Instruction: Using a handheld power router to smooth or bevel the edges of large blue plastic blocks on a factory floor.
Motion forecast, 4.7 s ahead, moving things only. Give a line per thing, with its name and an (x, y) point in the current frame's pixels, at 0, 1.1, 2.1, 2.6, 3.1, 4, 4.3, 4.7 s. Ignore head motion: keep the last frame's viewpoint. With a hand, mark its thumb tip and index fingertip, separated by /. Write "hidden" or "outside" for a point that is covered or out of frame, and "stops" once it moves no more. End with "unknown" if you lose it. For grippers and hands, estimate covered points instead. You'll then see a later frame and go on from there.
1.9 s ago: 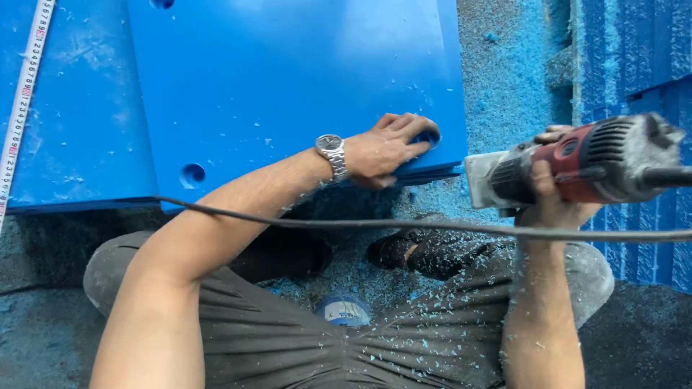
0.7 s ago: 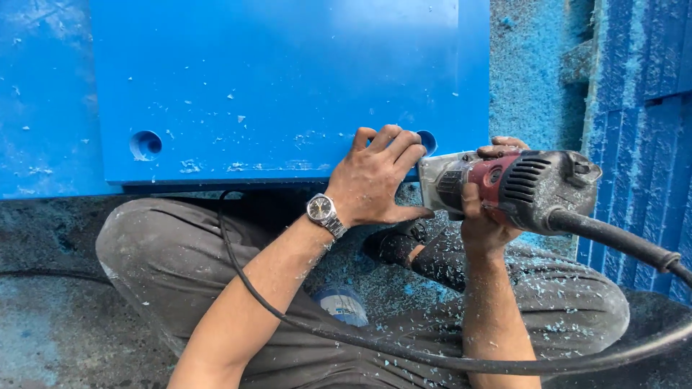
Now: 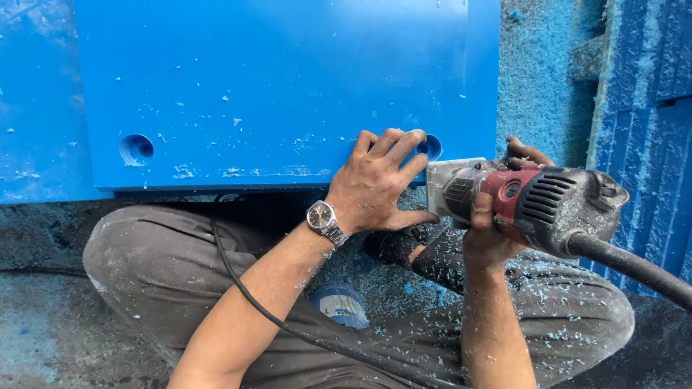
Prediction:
red and grey corded trim router: (517, 201) (529, 194) (518, 178) (519, 166) (522, 152) (524, 116) (527, 106) (527, 91)
blue plastic plate with four holes: (272, 65) (263, 60) (266, 55) stops
left hand: (433, 223)/(419, 159) (439, 216)/(416, 159) (442, 206)/(415, 158) stops
right hand: (478, 188)/(522, 166) (487, 182)/(533, 164) (483, 169)/(527, 140) (482, 156)/(529, 135) (482, 147)/(532, 122) (486, 112)/(547, 92) (489, 103)/(557, 83) (486, 91)/(562, 71)

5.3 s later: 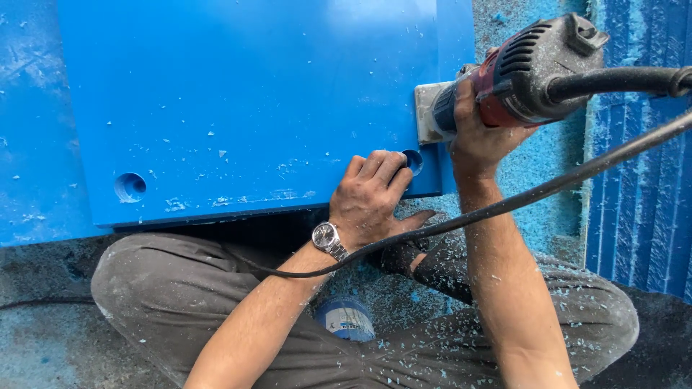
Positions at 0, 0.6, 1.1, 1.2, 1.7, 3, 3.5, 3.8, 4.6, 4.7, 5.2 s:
red and grey corded trim router: (502, 86) (505, 123) (502, 156) (502, 137) (503, 107) (500, 77) (502, 66) (503, 58) (506, 37) (505, 34) (509, 21)
left hand: (429, 215)/(406, 174) (416, 205)/(404, 175) (414, 204)/(404, 175) (413, 205)/(404, 175) (417, 204)/(408, 173) (438, 202)/(413, 183) (435, 200)/(414, 188) (436, 202)/(416, 189) stops
right hand: (459, 92)/(529, 77) (468, 120)/(522, 106) (466, 152)/(521, 125) (465, 134)/(527, 112) (464, 110)/(539, 95) (460, 79)/(501, 66) (460, 72)/(503, 57) (460, 63)/(501, 51) (459, 48)/(491, 36) (459, 48)/(491, 35) (457, 36)/(489, 23)

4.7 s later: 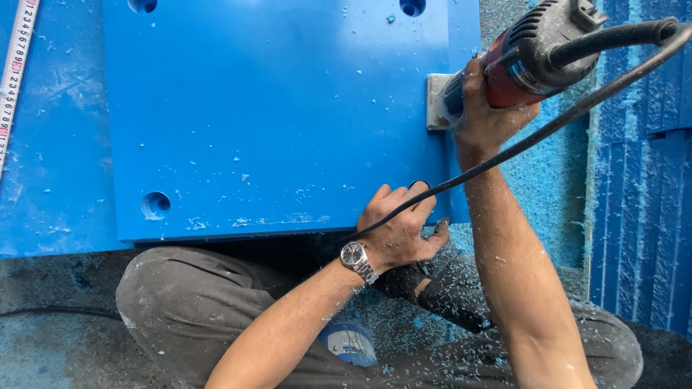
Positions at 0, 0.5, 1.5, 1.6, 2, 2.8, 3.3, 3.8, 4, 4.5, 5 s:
red and grey corded trim router: (510, 68) (514, 56) (514, 34) (514, 32) (513, 25) (510, 12) (509, 10) (512, 3) outside outside outside
blue plastic plate with four holes: (278, 103) (282, 103) (284, 107) (284, 109) (283, 111) (288, 114) (289, 117) (291, 117) (288, 116) (291, 119) (291, 122)
left hand: (441, 223)/(423, 212) (442, 224)/(426, 211) (445, 230)/(430, 219) (444, 230)/(429, 220) (444, 234)/(429, 221) (445, 238)/(430, 226) (447, 241)/(431, 229) (451, 244)/(434, 232) (449, 244)/(433, 233) (450, 248)/(435, 234) (453, 252)/(435, 238)
right hand: (467, 78)/(497, 68) (466, 67)/(496, 57) (470, 41)/(500, 29) (469, 39)/(499, 27) (469, 30)/(503, 14) (471, 20)/(513, 5) (470, 16)/outside (479, 6)/outside (476, 3)/outside outside outside

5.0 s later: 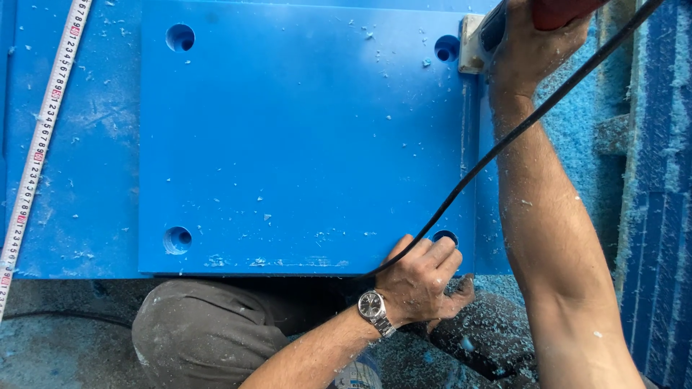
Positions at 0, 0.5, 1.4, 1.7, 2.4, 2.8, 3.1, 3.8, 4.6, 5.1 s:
red and grey corded trim router: (546, 11) (546, 5) (550, 124) (558, 59) outside outside outside outside (636, 15) outside
blue plastic plate with four holes: (308, 139) (309, 140) (302, 158) (306, 153) (316, 156) (316, 154) (316, 154) (319, 154) (314, 165) (356, 220)
left hand: (466, 282)/(449, 265) (469, 283)/(451, 266) (463, 288)/(446, 278) (466, 285)/(450, 274) (472, 292)/(455, 278) (474, 294)/(455, 279) (475, 294)/(456, 279) (477, 299)/(457, 284) (471, 304)/(456, 291) outside/(390, 376)
right hand: (514, 8)/outside outside (507, 123)/(541, 112) (513, 62)/(545, 55) (521, 4)/outside outside outside outside (595, 16)/(623, 3) (673, 243)/outside

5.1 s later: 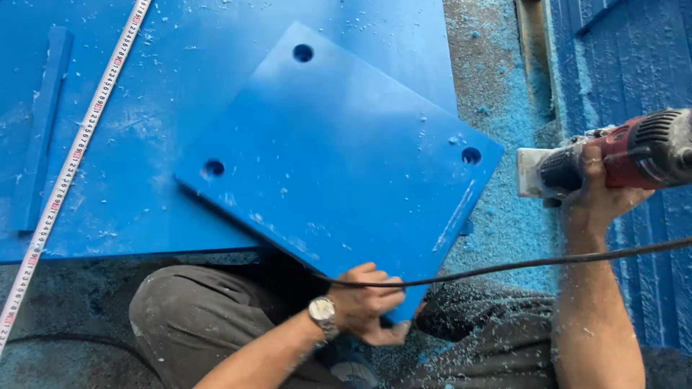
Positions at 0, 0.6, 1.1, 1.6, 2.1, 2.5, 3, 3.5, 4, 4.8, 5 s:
red and grey corded trim router: (614, 157) (580, 218) (571, 235) (519, 209) (498, 206) (498, 206) (505, 207) (507, 206) (502, 201) (502, 193) (502, 190)
blue plastic plate with four holes: (341, 168) (376, 106) (361, 96) (351, 96) (344, 99) (340, 100) (336, 102) (334, 103) (332, 101) stops
left hand: (401, 319)/(383, 302) (363, 251)/(327, 234) (443, 242)/(433, 209) (417, 226)/(427, 183) (431, 240)/(424, 178) (438, 239)/(421, 188) stops
right hand: (589, 148)/(644, 142) (548, 217)/(598, 204) (541, 234)/(582, 221) (488, 211)/(520, 194) (470, 205)/(508, 188) (471, 197)/(503, 180) (476, 198)/(511, 181) (475, 204)/(518, 181) (473, 196)/(509, 178) (472, 190)/(517, 172) (472, 188)/(518, 169)

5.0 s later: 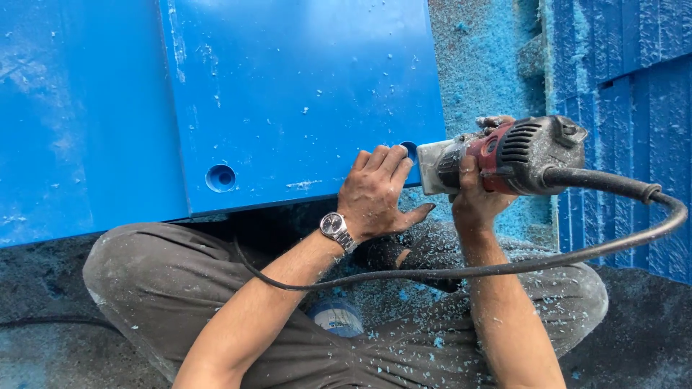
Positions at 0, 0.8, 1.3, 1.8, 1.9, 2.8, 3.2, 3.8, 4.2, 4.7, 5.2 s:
red and grey corded trim router: (497, 159) (496, 135) (493, 123) (494, 110) (493, 107) (493, 88) (496, 80) (494, 65) (493, 57) (494, 45) (496, 36)
left hand: (428, 211)/(405, 162) (430, 209)/(404, 162) (430, 207)/(405, 161) (431, 207)/(407, 161) (431, 207)/(406, 161) (435, 212)/(408, 159) (435, 211)/(408, 161) (433, 209)/(409, 162) (434, 210)/(409, 163) (434, 210)/(410, 165) (436, 212)/(408, 177)
right hand: (464, 158)/(515, 134) (462, 140)/(509, 118) (461, 127)/(519, 110) (461, 111)/(513, 96) (460, 108)/(513, 92) (458, 89)/(519, 71) (460, 84)/(517, 71) (458, 72)/(495, 56) (456, 63)/(494, 47) (457, 54)/(497, 41) (456, 46)/(488, 31)

